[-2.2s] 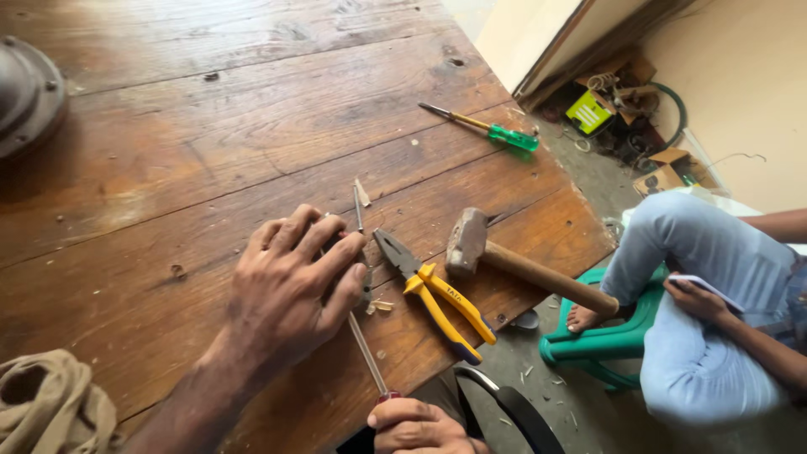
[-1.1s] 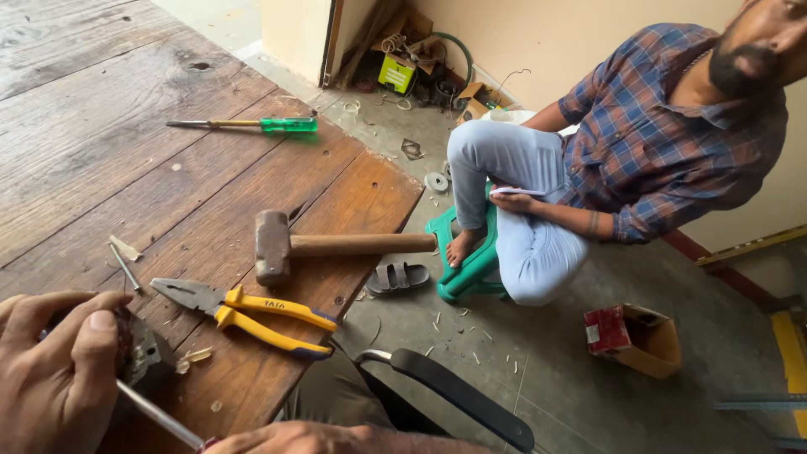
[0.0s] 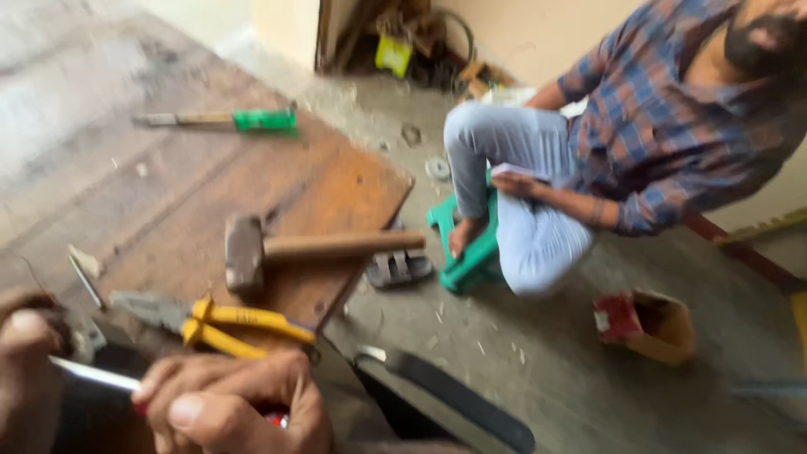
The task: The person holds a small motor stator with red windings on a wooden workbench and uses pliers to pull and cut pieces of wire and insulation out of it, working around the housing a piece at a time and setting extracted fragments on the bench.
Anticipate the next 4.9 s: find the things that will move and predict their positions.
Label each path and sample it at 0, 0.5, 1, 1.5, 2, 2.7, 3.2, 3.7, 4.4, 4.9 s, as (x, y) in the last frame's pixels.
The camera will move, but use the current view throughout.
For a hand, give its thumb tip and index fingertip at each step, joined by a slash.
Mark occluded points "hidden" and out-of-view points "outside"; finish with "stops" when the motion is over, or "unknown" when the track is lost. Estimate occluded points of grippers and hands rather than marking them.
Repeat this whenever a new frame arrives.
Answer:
red-handled screwdriver: (132, 385) (194, 390) (307, 351) (392, 229) (266, 156) (230, 152) stops
yellow-handled pliers: (202, 324) (202, 324) (202, 324) (202, 324) (202, 324) (228, 272) (218, 261) (231, 337) (153, 334) (186, 321)
motor stator with red windings: (63, 347) (91, 345) (23, 379) (25, 387) outside (34, 313) outside (44, 297) (46, 301) (30, 284)
left hand: (36, 331)/(55, 316) (93, 331)/(65, 321) (87, 381)/(35, 400) (81, 403)/(29, 391) outside outside outside outside outside outside
right hand: (222, 414)/outside (276, 393)/(251, 383) (428, 340)/(396, 342) (456, 277)/(437, 258) (295, 219)/(272, 192) (221, 303)/(223, 266) (196, 264)/(211, 242) (231, 369)/(220, 330) (145, 383)/(108, 312) (193, 345)/(164, 272)

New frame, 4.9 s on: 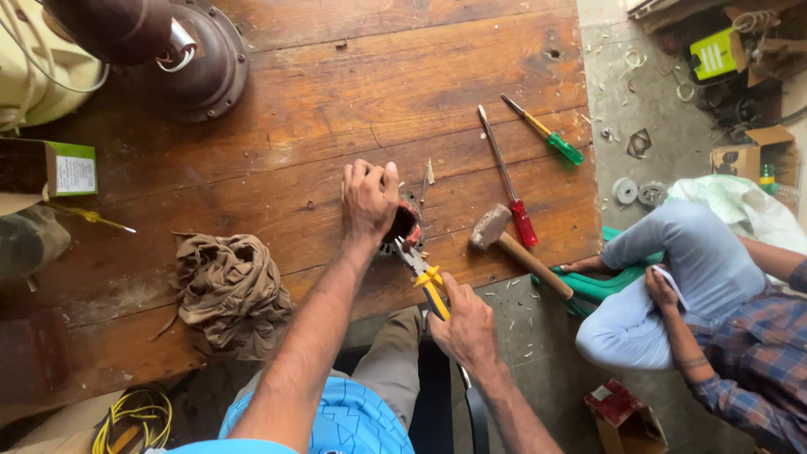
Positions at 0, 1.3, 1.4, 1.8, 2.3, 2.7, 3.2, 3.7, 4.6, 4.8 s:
yellow-handled pliers: (427, 277) (427, 290) (433, 299) (445, 332) (438, 353) (451, 348) (459, 349) (467, 356) (430, 300) (432, 295)
motor stator with red windings: (397, 224) (404, 230) (398, 231) (397, 234) (398, 234) (399, 230) (403, 248) (394, 241) stops
left hand: (395, 167)/(387, 180) (398, 229)/(393, 223) (402, 267)/(399, 250) (417, 276)/(406, 256) (427, 262)/(404, 256) (430, 255)/(402, 247) (397, 276)/(429, 215) (391, 239)/(407, 229) (406, 217)/(392, 192) (386, 221)/(376, 207)
right hand: (433, 312)/(445, 271) (421, 325)/(427, 308) (427, 334)/(432, 315) (434, 362)/(430, 349) (427, 382)/(420, 370) (438, 377)/(432, 365) (448, 379)/(441, 368) (456, 384)/(448, 372) (433, 340)/(430, 317) (438, 332)/(438, 309)

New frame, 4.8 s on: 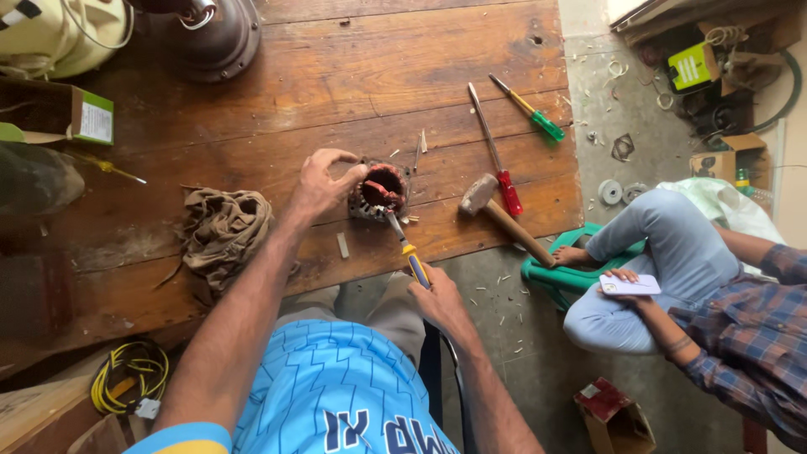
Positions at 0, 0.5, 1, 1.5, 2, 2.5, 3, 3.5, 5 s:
yellow-handled pliers: (409, 251) (403, 250) (401, 258) (403, 255) (412, 262) (403, 254) (400, 251) (390, 256) (438, 278)
left hand: (365, 170)/(356, 160) (383, 148)/(361, 160) (369, 133)/(364, 152) (369, 131)/(364, 148) (370, 152)/(364, 156) (383, 197)/(384, 181) (383, 195)/(383, 187) (383, 199)/(382, 189) (405, 217)/(386, 214)
right hand: (412, 283)/(414, 264) (400, 277)/(405, 268) (404, 287)/(392, 282) (407, 281)/(394, 274) (398, 289)/(413, 265) (393, 286)/(407, 257) (395, 278)/(401, 271) (384, 289)/(377, 284) (430, 309)/(426, 296)

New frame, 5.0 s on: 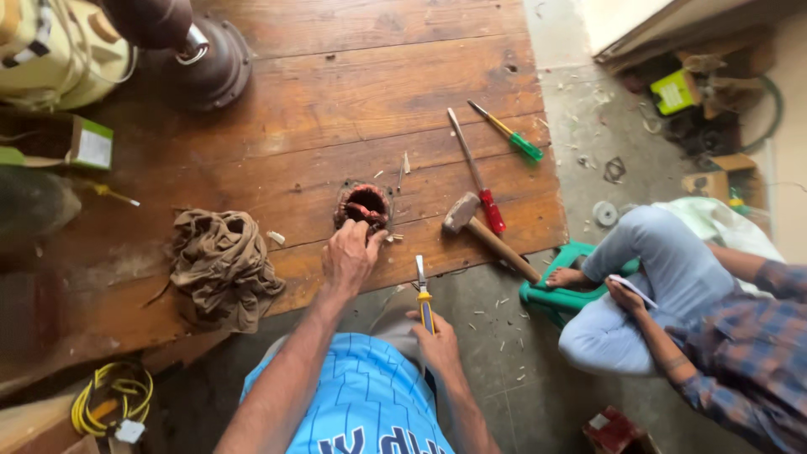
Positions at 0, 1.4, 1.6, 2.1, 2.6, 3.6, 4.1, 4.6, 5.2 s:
yellow-handled pliers: (424, 296) (398, 265) (392, 267) (390, 269) (393, 267) (378, 277) (379, 309) (377, 302) (382, 294)
motor stator with red windings: (364, 208) (366, 211) (368, 210) (368, 212) (369, 209) (368, 218) (372, 251) (377, 246) (383, 239)
left hand: (385, 233)/(367, 231) (377, 245)/(366, 237) (376, 245)/(368, 239) (368, 254)/(360, 250) (380, 192)/(375, 180) (392, 199)/(385, 202) (392, 234)/(396, 220) (395, 225)/(399, 222) (405, 219)/(395, 226)
right hand: (416, 328)/(412, 315) (408, 288)/(402, 286) (399, 287)/(394, 284) (380, 283)/(386, 294) (386, 293)/(389, 292) (363, 298)/(386, 293) (363, 323)/(387, 313) (365, 313)/(389, 304) (368, 311)/(398, 299)

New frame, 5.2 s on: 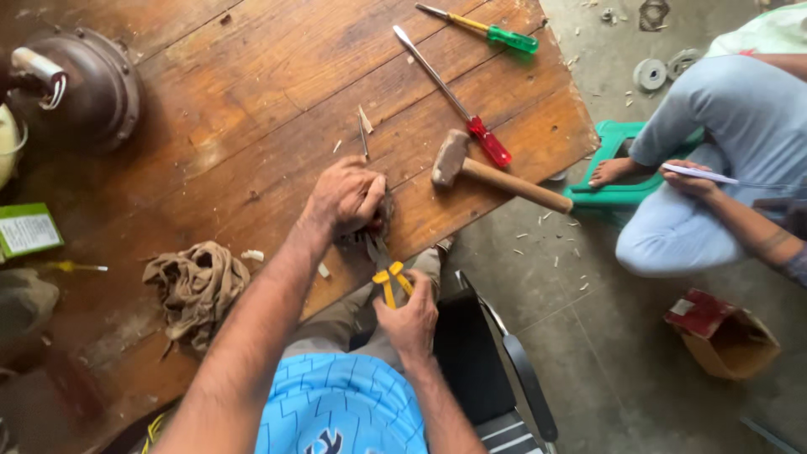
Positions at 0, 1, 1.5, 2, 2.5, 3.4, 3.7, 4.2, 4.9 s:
yellow-handled pliers: (388, 274) (398, 269) (403, 268) (419, 263) (433, 271) (410, 265) (409, 259) (408, 262) (405, 279)
motor stator with red windings: (366, 214) (370, 212) (360, 211) (368, 201) (369, 198) (365, 201) (364, 203) (357, 207) (373, 222)
left hand: (383, 183)/(377, 193) (386, 213)/(384, 194) (357, 221)/(344, 202) (389, 243)/(380, 222) (383, 223)/(379, 222) (377, 237)/(372, 237) (379, 243)/(373, 240) (367, 224)/(355, 221) (401, 185)/(386, 178)
right hand: (379, 296)/(407, 273) (389, 298)/(416, 266) (400, 295)/(413, 272) (416, 295)/(422, 290) (433, 303)/(433, 298) (425, 290)/(413, 285) (423, 282)/(416, 262) (396, 281)/(405, 290) (392, 296)/(411, 291)

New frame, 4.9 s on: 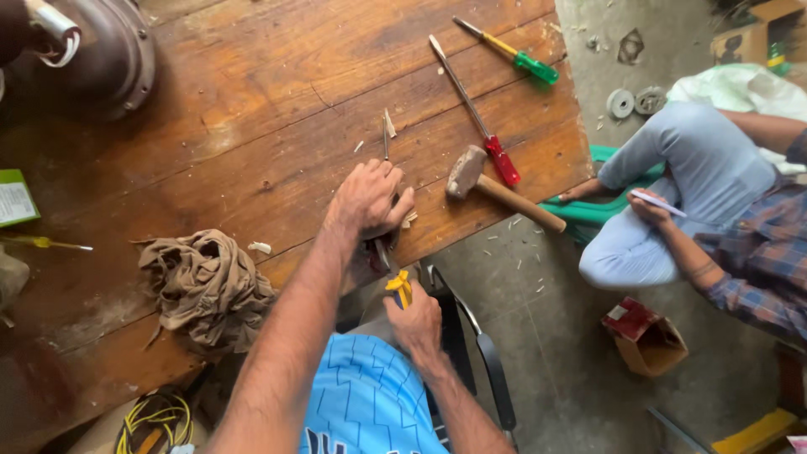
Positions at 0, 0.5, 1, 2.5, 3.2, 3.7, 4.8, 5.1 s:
yellow-handled pliers: (398, 282) (391, 275) (394, 270) (415, 284) (419, 286) (407, 292) (410, 285) (418, 289)
left hand: (411, 194)/(396, 185) (405, 188)/(390, 187) (406, 190)/(391, 185) (406, 201)/(387, 197) (409, 201)/(391, 196) (404, 206)/(387, 202) stops
right hand: (386, 298)/(403, 294) (379, 280)/(397, 272) (384, 274)/(403, 266) (425, 308)/(408, 298) (436, 298)/(420, 308) (394, 305)/(405, 291) (409, 299)/(404, 298) (421, 302)/(418, 308)

